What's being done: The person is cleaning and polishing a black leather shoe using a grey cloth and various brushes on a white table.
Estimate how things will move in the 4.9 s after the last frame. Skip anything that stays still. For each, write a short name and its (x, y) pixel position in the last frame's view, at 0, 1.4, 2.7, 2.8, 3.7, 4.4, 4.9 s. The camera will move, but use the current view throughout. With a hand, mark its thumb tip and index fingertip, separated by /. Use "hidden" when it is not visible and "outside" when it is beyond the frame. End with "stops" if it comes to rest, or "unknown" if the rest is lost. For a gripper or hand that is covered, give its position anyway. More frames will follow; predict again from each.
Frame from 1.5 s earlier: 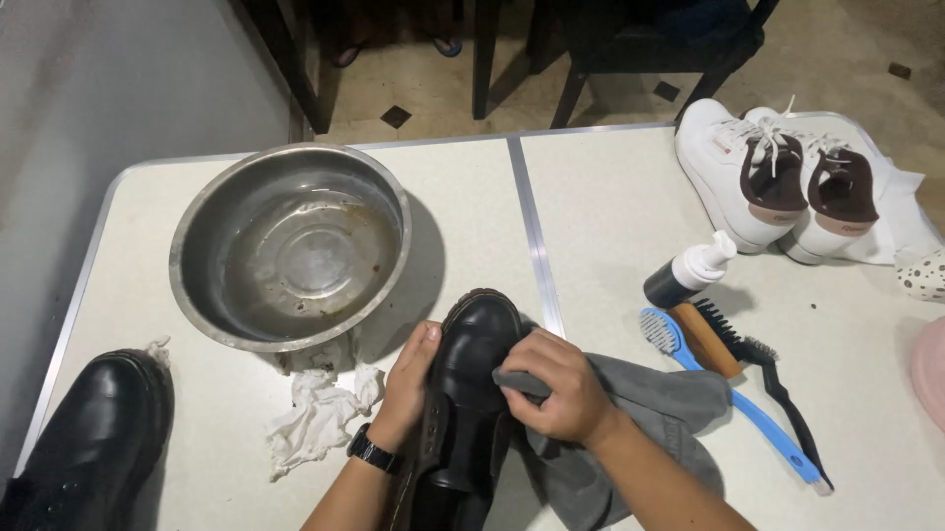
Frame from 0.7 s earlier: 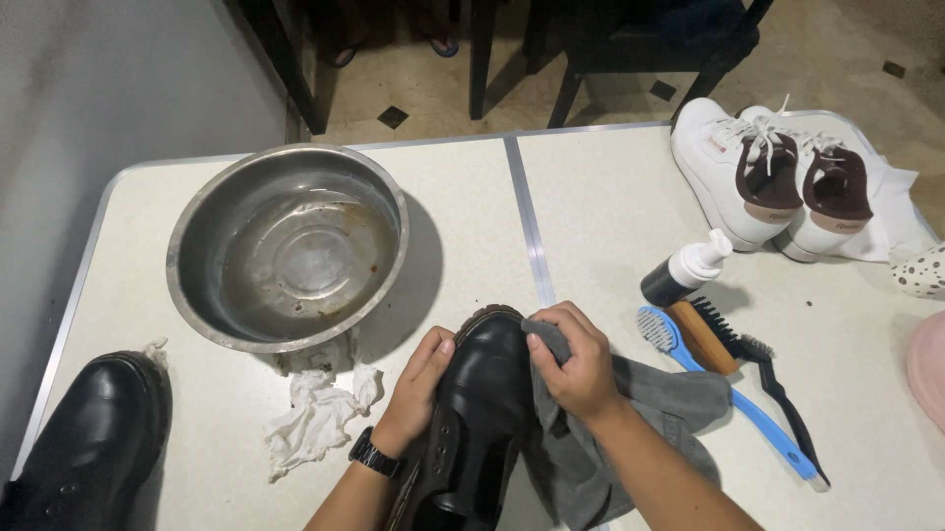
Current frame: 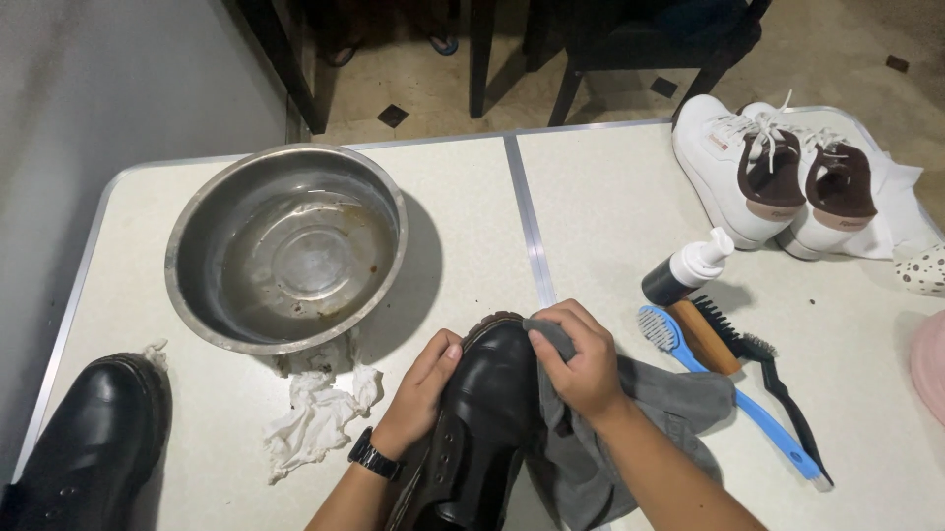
black leather shoe: (474, 428) (470, 439) (483, 415) (485, 413) (505, 394) (482, 406) (476, 443)
grey cloth: (638, 416) (635, 416) (648, 417) (652, 416) (655, 404) (615, 387) (634, 419)
left hand: (454, 346)/(457, 368) (461, 349)/(461, 370) (467, 361)/(465, 301) (469, 361)/(467, 299) (466, 375)/(474, 317) (455, 372)/(455, 321) (494, 401)/(496, 330)
right hand: (535, 329)/(531, 325) (527, 343)/(521, 334) (527, 328)/(526, 319) (545, 309)/(546, 300) (540, 334)/(536, 296) (631, 286)/(639, 267) (528, 418)/(506, 399)

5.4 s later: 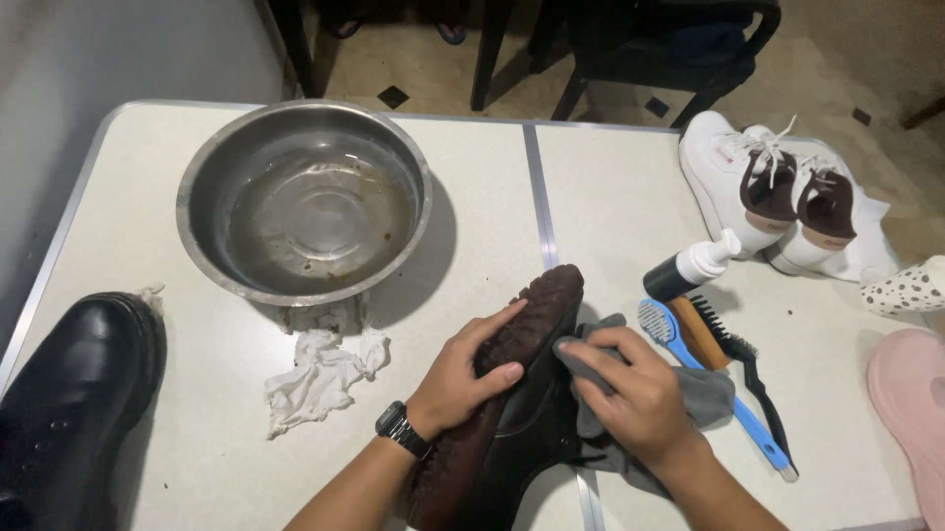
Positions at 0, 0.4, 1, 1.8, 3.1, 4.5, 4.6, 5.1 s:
black leather shoe: (508, 409) (514, 392) (509, 383) (517, 376) (517, 380) (525, 379) (519, 378) (481, 367)
grey cloth: (672, 403) (632, 421) (652, 439) (652, 439) (609, 423) (612, 425) (608, 423) (598, 417)
left hand: (522, 365)/(523, 302) (523, 363)/(519, 303) (521, 358)/(510, 295) (522, 359)/(513, 297) (520, 354)/(510, 295) (507, 356)/(523, 304) (497, 354)/(512, 303) (448, 342)/(455, 310)
right hand: (580, 363)/(566, 342) (604, 387)/(589, 367) (533, 413)/(536, 363) (532, 427)/(507, 404) (580, 346)/(567, 333) (563, 339)/(563, 331) stops

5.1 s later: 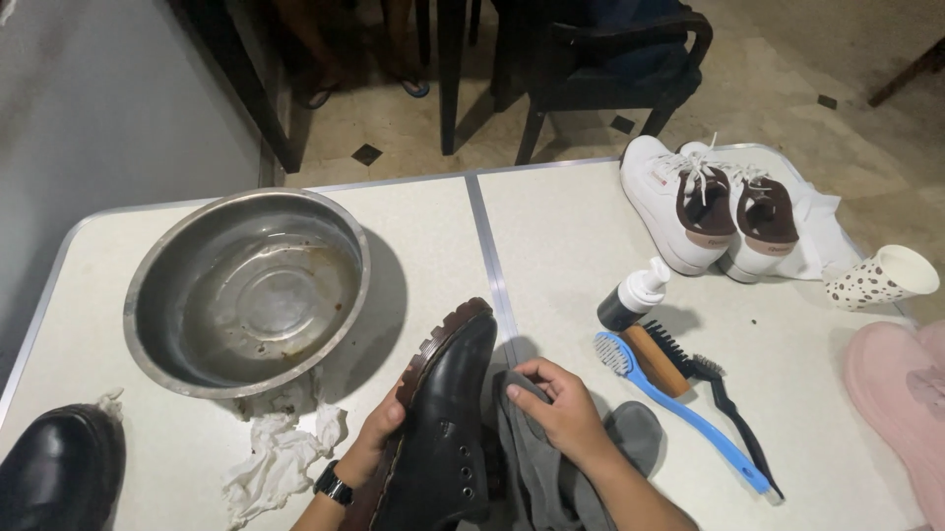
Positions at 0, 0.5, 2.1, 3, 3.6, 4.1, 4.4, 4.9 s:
black leather shoe: (442, 423) (445, 425) (439, 440) (443, 441) (442, 443) (434, 453) stops
grey cloth: (558, 462) (559, 458) (634, 436) (726, 473) (573, 444) (574, 461) stops
left hand: (400, 405)/(414, 366) (418, 408)/(446, 353) (413, 410)/(448, 358) (418, 410)/(448, 358) (417, 412)/(442, 358) (415, 415)/(448, 368) stops
right hand: (512, 387)/(510, 378) (524, 375)/(521, 370) (716, 423)/(730, 410) (854, 483)/(879, 440) (562, 381)/(561, 351) (511, 406)/(487, 385) (510, 410)/(478, 396) (514, 387)/(489, 370)

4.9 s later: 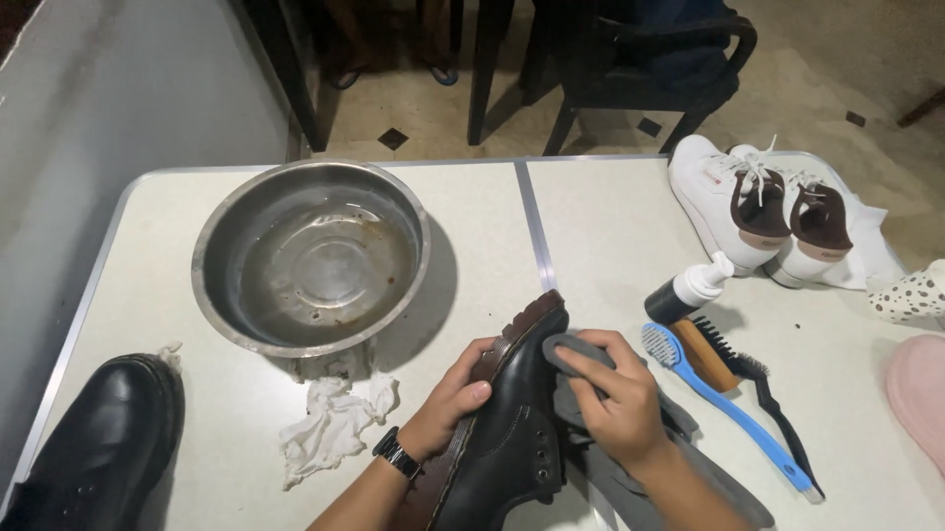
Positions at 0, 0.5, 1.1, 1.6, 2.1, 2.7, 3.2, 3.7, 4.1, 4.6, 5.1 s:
black leather shoe: (501, 420) (498, 416) (504, 411) (506, 401) (508, 406) (505, 412) (506, 412) (506, 412) (506, 410) (507, 412) (505, 418)
grey cloth: (645, 435) (656, 433) (660, 428) (658, 424) (662, 424) (662, 423) (661, 422) (661, 424) (660, 422) (661, 422) (657, 412)
left hand: (489, 383)/(505, 343) (480, 376)/(497, 336) (488, 378)/(509, 339) (484, 377)/(496, 334) (488, 382)/(512, 332) (496, 371)/(507, 341) (503, 382)/(508, 338) (500, 369)/(510, 336) (501, 371)/(510, 337) (504, 367)/(512, 337) (489, 349)/(511, 345)
right hand: (578, 365)/(557, 346) (567, 368)/(558, 345) (568, 360)/(558, 340) (562, 365)/(553, 345) (569, 369)/(555, 352) (566, 369)/(552, 350) (563, 371)/(544, 349) (562, 367)/(548, 346) (561, 366)/(547, 345) (558, 371)/(539, 348) (538, 360)/(519, 340)

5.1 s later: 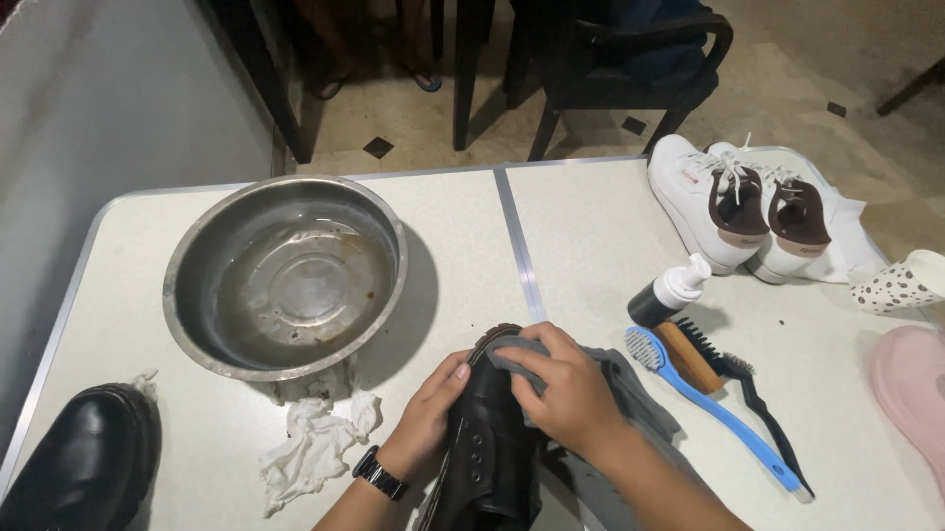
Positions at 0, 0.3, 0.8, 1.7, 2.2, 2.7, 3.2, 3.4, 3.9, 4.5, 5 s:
grey cloth: (638, 422) (649, 433) (644, 426) (651, 441) (656, 448) (639, 426) (657, 443) (654, 439) (622, 412) (609, 412) (632, 416)
left hand: (467, 364)/(491, 357) (468, 366)/(487, 355) (488, 387)/(501, 364) (474, 371)/(496, 363) stops
right hand: (518, 372)/(499, 352) (546, 403)/(529, 372) (521, 386)/(497, 366) (543, 416)/(531, 382) (549, 428)/(537, 395) (512, 384)/(493, 360) (549, 429)/(540, 397) (551, 413)/(534, 385) (500, 381)/(491, 382) (520, 380)/(491, 368) (567, 432)/(543, 403)

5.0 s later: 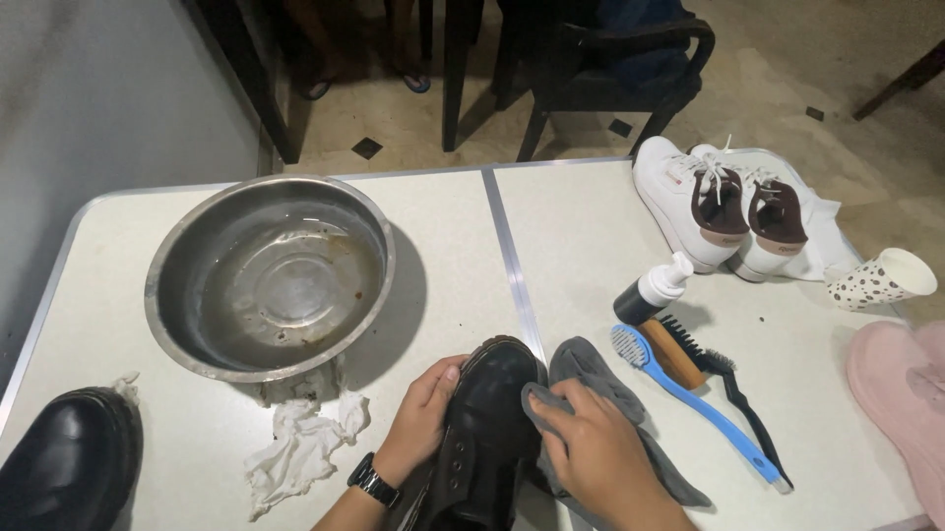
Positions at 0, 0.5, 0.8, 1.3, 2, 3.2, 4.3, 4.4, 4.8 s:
black leather shoe: (478, 440) (475, 436) (478, 438) (483, 437) (474, 446) (477, 442) (473, 451) (472, 455) (473, 461)
grey cloth: (616, 413) (623, 428) (626, 431) (627, 428) (603, 409) (619, 420) (609, 418) (606, 415) (599, 411)
right hand: (552, 430)/(529, 402) (556, 431)/(541, 409) (536, 406)/(516, 376) (544, 445)/(536, 414) (476, 398)/(468, 393) (536, 407)/(521, 371) (480, 391)/(475, 387) (466, 397)/(468, 397) (456, 403)/(462, 397)

